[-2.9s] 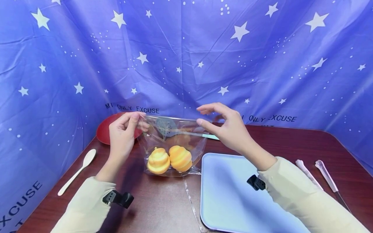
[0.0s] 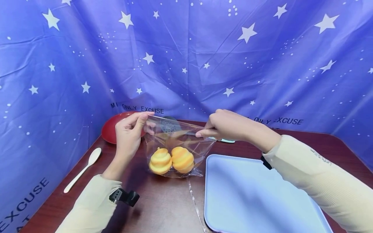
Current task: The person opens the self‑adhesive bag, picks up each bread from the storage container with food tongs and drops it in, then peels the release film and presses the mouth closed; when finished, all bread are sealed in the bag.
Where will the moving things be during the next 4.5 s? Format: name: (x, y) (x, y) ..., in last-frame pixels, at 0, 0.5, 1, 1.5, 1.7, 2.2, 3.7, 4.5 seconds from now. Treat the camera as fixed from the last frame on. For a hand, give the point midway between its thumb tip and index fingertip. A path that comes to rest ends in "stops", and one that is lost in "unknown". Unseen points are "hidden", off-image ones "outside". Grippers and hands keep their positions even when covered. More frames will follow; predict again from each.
clear plastic bag with two bread rolls: (176, 148) (180, 148) (178, 148) (180, 148) (180, 148) (179, 148) (155, 179) (162, 170)
left hand: (152, 113) (156, 113) (152, 113) (152, 116) (152, 118) (149, 120) (123, 144) (145, 134)
right hand: (210, 139) (215, 140) (214, 138) (215, 134) (214, 133) (214, 135) (193, 167) (195, 144)

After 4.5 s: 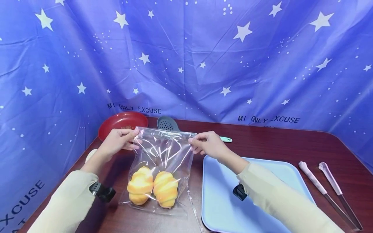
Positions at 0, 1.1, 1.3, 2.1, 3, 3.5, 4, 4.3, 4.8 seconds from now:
clear plastic bag with two bread rolls: (159, 170) (163, 173) (163, 174) (160, 179) (164, 176) (163, 174) (163, 173) (163, 177) (163, 177)
left hand: (142, 135) (148, 140) (147, 144) (147, 147) (151, 146) (150, 142) (149, 143) (151, 148) (147, 142)
right hand: (192, 144) (193, 149) (194, 150) (193, 155) (195, 154) (195, 152) (197, 157) (196, 162) (203, 158)

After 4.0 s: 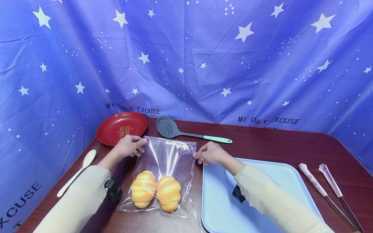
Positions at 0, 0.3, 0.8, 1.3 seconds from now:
left hand: (148, 144) (150, 149) (146, 143) (145, 131)
right hand: (197, 158) (196, 163) (203, 159) (232, 148)

